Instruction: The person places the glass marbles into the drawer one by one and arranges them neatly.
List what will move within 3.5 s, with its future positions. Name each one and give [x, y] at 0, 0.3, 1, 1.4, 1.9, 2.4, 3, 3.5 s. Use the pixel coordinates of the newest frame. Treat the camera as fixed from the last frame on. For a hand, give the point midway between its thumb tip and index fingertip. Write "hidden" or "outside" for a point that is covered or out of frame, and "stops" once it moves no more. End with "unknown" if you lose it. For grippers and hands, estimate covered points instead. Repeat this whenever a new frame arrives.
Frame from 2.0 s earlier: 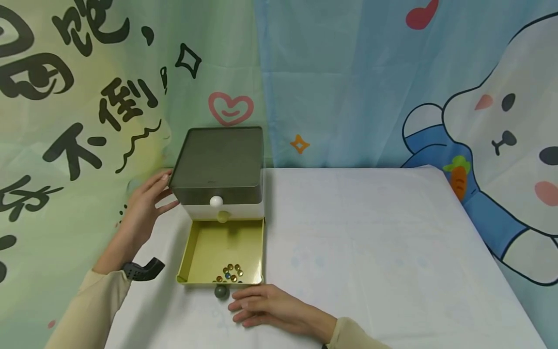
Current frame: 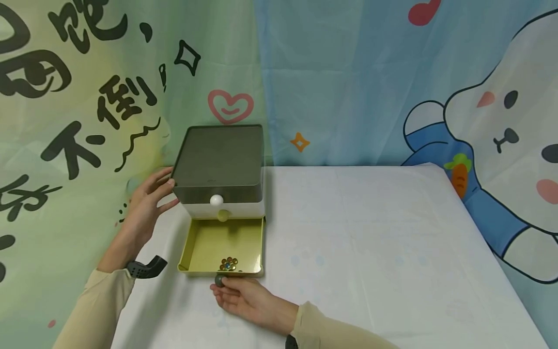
yellow-green drawer with dark knob: [223, 246] [223, 245] [224, 235] [226, 232] [227, 230] [228, 229] stops
right hand: [228, 277] [228, 273] [231, 255] [233, 248] [235, 244] [236, 241] [236, 236] [236, 232]

